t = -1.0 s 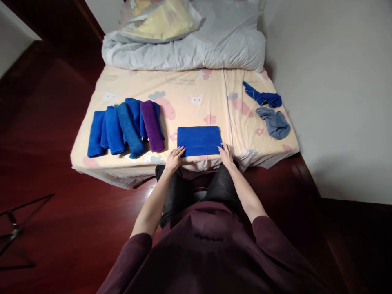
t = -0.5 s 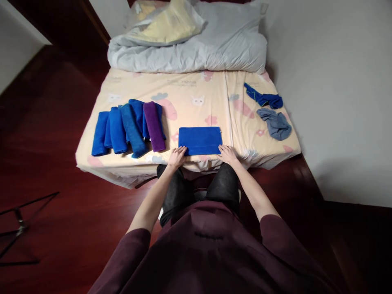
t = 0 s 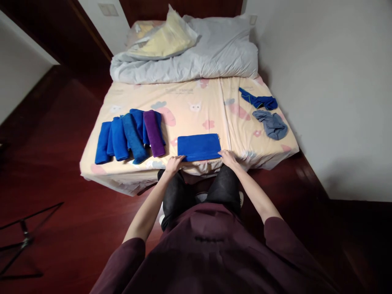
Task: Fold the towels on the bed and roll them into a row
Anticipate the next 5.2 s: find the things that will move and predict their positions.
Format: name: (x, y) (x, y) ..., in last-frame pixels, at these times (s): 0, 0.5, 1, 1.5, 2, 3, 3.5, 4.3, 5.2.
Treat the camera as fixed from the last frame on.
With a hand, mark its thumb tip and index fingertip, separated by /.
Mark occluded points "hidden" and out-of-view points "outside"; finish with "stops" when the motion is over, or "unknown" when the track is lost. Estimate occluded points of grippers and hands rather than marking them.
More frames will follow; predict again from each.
left hand: (180, 162)/(186, 156) (181, 156)/(181, 155) (180, 156)/(178, 159) (180, 156)/(178, 157) (180, 156)/(178, 158) (180, 156)/(179, 151) (185, 161)/(186, 153) (180, 160)/(186, 153) (180, 155)/(178, 153)
right hand: (221, 157)/(217, 154) (218, 152)/(218, 150) (219, 151)/(222, 154) (218, 150)/(222, 154) (218, 150)/(223, 154) (220, 152)/(219, 148) (218, 157)/(215, 150) (219, 153)/(215, 149) (218, 151)/(219, 151)

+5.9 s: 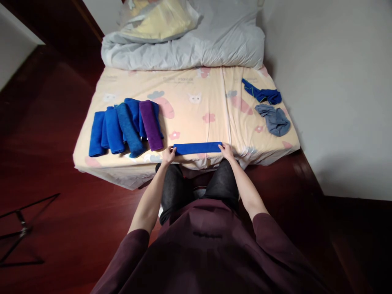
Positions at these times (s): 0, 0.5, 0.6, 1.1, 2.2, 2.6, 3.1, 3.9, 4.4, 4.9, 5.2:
small blue towel: (198, 148) (197, 148) (197, 148) (198, 148) (198, 144) (203, 134) (186, 125) (170, 124) stops
left hand: (176, 148)/(176, 148) (176, 148)/(175, 148) (176, 148)/(174, 148) (176, 149)/(174, 150) (181, 141)/(178, 143) (194, 130)/(192, 125) (189, 141)/(182, 133) (175, 139)/(168, 134) (175, 140)/(168, 134) stops
right hand: (218, 145)/(219, 147) (218, 145)/(218, 147) (218, 145)/(219, 147) (219, 146)/(221, 148) (219, 147)/(221, 140) (199, 137)/(197, 117) (176, 121)/(179, 115) (153, 124)/(157, 116) (157, 127)/(161, 120) stops

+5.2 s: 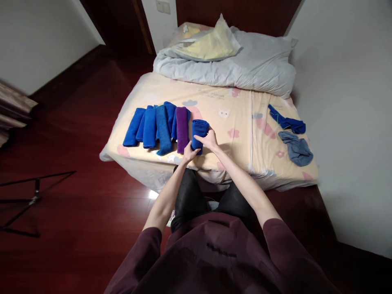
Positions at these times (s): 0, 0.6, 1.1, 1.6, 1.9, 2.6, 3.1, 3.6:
gray towel: (297, 149) (297, 149) (297, 149) (297, 149) (297, 149) (299, 150) (288, 158) (263, 178)
left hand: (200, 149)/(196, 144) (203, 148)/(193, 138) (203, 153)/(188, 138) (205, 175)/(203, 173) (204, 190)/(202, 190) (207, 193)/(205, 193) (215, 192)/(212, 191) (247, 194)/(246, 180)
right hand: (194, 136)/(199, 128) (192, 136)/(201, 124) (199, 144)/(217, 125) (224, 154)/(227, 146) (269, 164)/(269, 161) (293, 166)/(291, 165) (268, 164)/(263, 164) (247, 190)/(245, 196)

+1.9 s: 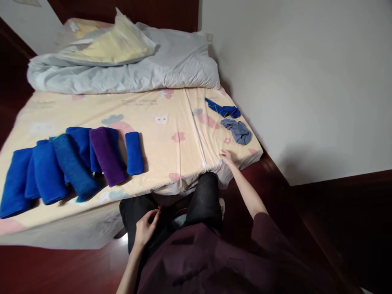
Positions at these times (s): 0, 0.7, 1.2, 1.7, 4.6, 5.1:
gray towel: (238, 131) (240, 130) (231, 143) (206, 176) (129, 213) (146, 191)
left hand: (160, 213)/(161, 212) (166, 213)/(165, 213) (172, 209)/(171, 208) (195, 200)/(192, 185) unknown
right hand: (219, 154)/(220, 151) (240, 147)/(238, 147) (216, 156)/(212, 157) (196, 194)/(195, 202) (247, 161)/(246, 160) (268, 162)/(267, 160)

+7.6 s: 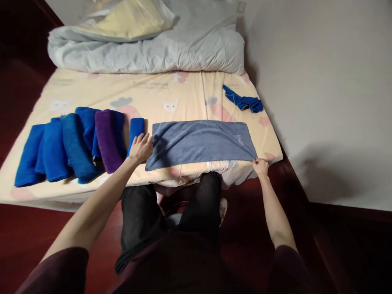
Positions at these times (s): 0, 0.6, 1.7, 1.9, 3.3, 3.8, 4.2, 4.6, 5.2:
small blue towel: (136, 135) (123, 133) (124, 140) stops
gray towel: (200, 143) (200, 144) (198, 148) (195, 150) (195, 147) stops
left hand: (152, 146)/(154, 137) (136, 142)/(139, 145) (131, 181)/(138, 180) unknown
right hand: (254, 161)/(253, 161) (253, 162)/(253, 164) (252, 163)/(249, 162) (250, 165)/(246, 164) (240, 122)/(240, 121) (208, 129)/(209, 123) (229, 127)/(233, 123) (231, 133)/(234, 127) (235, 151)/(237, 143)

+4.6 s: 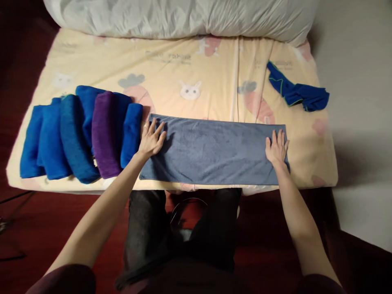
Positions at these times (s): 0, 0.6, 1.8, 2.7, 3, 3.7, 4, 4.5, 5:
left hand: (168, 136)/(164, 123) (162, 166)/(157, 151) (173, 127)/(164, 114) (159, 186)/(155, 170) (160, 218)/(165, 210) (159, 218)/(164, 211) (160, 217)/(164, 211) (163, 216)/(167, 212) (186, 180)/(191, 177)
right hand: (268, 140)/(273, 131) (269, 168)/(274, 156) (265, 129)/(273, 123) (273, 166)/(279, 158) (226, 215)/(225, 205) (219, 207)/(219, 198) (220, 198)/(222, 190) (218, 188)/(219, 185) (219, 183)/(218, 183)

